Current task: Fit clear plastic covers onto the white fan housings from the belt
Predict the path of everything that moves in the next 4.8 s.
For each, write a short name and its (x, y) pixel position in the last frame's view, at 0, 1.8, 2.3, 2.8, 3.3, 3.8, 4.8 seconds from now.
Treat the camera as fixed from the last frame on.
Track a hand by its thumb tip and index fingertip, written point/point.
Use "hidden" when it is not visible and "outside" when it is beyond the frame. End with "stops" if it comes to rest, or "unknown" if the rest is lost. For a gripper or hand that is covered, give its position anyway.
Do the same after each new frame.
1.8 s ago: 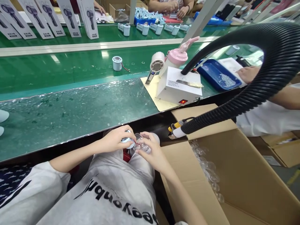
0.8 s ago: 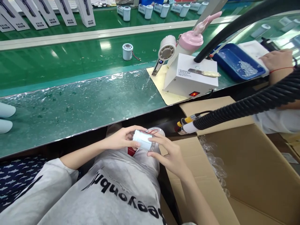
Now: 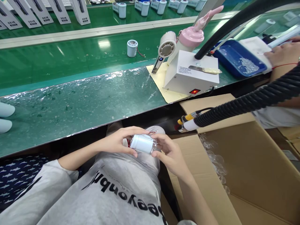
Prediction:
white fan housing: (142, 144) hidden hidden (145, 135) (140, 136) (137, 137) (148, 145)
clear plastic cover: hidden hidden hidden (224, 165) (152, 142) (150, 142) (159, 149)
right hand: (150, 153)/(149, 138) (275, 207)/(265, 205) (214, 150)/(216, 153) (225, 164)/(216, 155) (147, 147)/(145, 142) (146, 146)/(142, 143) (152, 156)/(154, 144)

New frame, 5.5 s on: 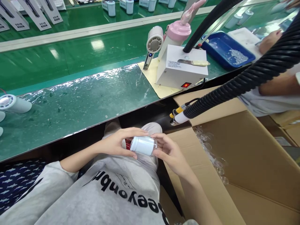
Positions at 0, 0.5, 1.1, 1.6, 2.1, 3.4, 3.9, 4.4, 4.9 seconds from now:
white fan housing: (142, 146) (142, 148) (143, 145) (145, 145) (145, 143) hidden (90, 54) stops
clear plastic cover: (151, 146) (148, 149) (147, 146) (145, 145) (146, 143) hidden (90, 54) stops
white fan housing: (15, 104) (15, 104) (15, 104) (15, 104) hidden hidden outside (86, 114) (134, 130)
left hand: (137, 160)/(151, 134) (136, 162)/(151, 136) (140, 158)/(148, 136) (138, 159)/(149, 133) (138, 151)/(146, 132) unknown
right hand: (150, 150)/(149, 138) (154, 139)/(147, 143) (157, 137)/(141, 148) (149, 155)/(147, 136) (148, 151)/(143, 135) unknown

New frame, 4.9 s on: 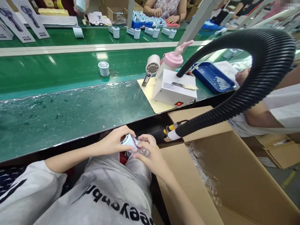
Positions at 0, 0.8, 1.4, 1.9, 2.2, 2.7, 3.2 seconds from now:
white fan housing: (130, 143) (133, 147) (133, 154) (133, 156) (133, 157) (133, 154) (136, 155)
clear plastic cover: (143, 150) (143, 152) (145, 156) (140, 157) (138, 158) (137, 154) (136, 155)
left hand: (135, 150)/(136, 139) (133, 157)/(138, 138) (130, 169)/(142, 144) (128, 171)/(141, 146) (127, 173)/(141, 147) (130, 166)/(139, 145) (129, 171)/(140, 142)
right hand: (134, 151)/(137, 152) (138, 158)/(137, 148) (140, 161)/(140, 148) (143, 152)/(140, 150) (144, 147)/(137, 151) (148, 151)/(134, 152) (140, 167)/(140, 144)

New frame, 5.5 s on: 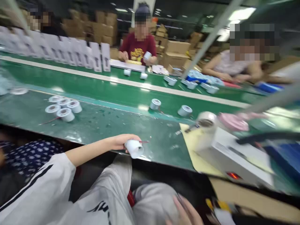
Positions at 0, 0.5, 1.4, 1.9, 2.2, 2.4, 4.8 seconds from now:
white fan housing: (134, 148) (165, 190) (168, 201) (164, 204) (162, 206) (162, 206) (165, 107)
clear plastic cover: (174, 212) (169, 205) (168, 215) (167, 215) (162, 213) (161, 212) (165, 107)
left hand: (139, 140)/(139, 146) (160, 206)/(167, 185) (156, 220)/(174, 194) (151, 220)/(175, 199) (150, 220)/(175, 200) (149, 222)/(177, 202) unknown
right hand: (160, 202)/(159, 185) (167, 196)/(164, 204) (164, 221)/(171, 200) (173, 220)/(170, 200) (178, 212)/(167, 203) (180, 208)/(165, 207) unknown

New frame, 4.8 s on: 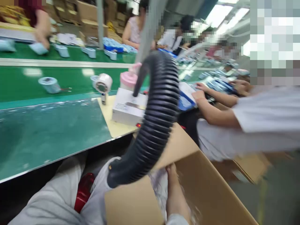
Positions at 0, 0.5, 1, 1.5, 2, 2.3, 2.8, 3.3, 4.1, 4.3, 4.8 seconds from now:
white fan housing: hidden outside outside (45, 200) (43, 204) (38, 213) (35, 218) (34, 223) (108, 179) (101, 181) outside
clear plastic cover: hidden hidden outside (62, 208) (54, 212) (53, 219) (52, 218) outside (109, 182) (103, 184) outside

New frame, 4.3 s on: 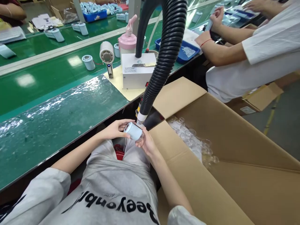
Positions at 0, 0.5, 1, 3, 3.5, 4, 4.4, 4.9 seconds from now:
white fan housing: (134, 131) (126, 149) (121, 149) (68, 72) stops
clear plastic cover: (136, 133) (130, 149) (123, 150) (68, 72) stops
white fan housing: outside outside outside outside outside (43, 149) (96, 148) (107, 147)
clear plastic cover: hidden hidden hidden hidden hidden (108, 155) (120, 137) (117, 144)
left hand: (132, 140)/(136, 123) (122, 161)/(131, 142) (119, 160)/(126, 136) outside outside (50, 142)/(51, 136) (103, 145)/(107, 142) (110, 159)/(116, 137)
right hand: (140, 124)/(136, 130) (133, 133)/(127, 152) (128, 161)/(123, 152) unknown

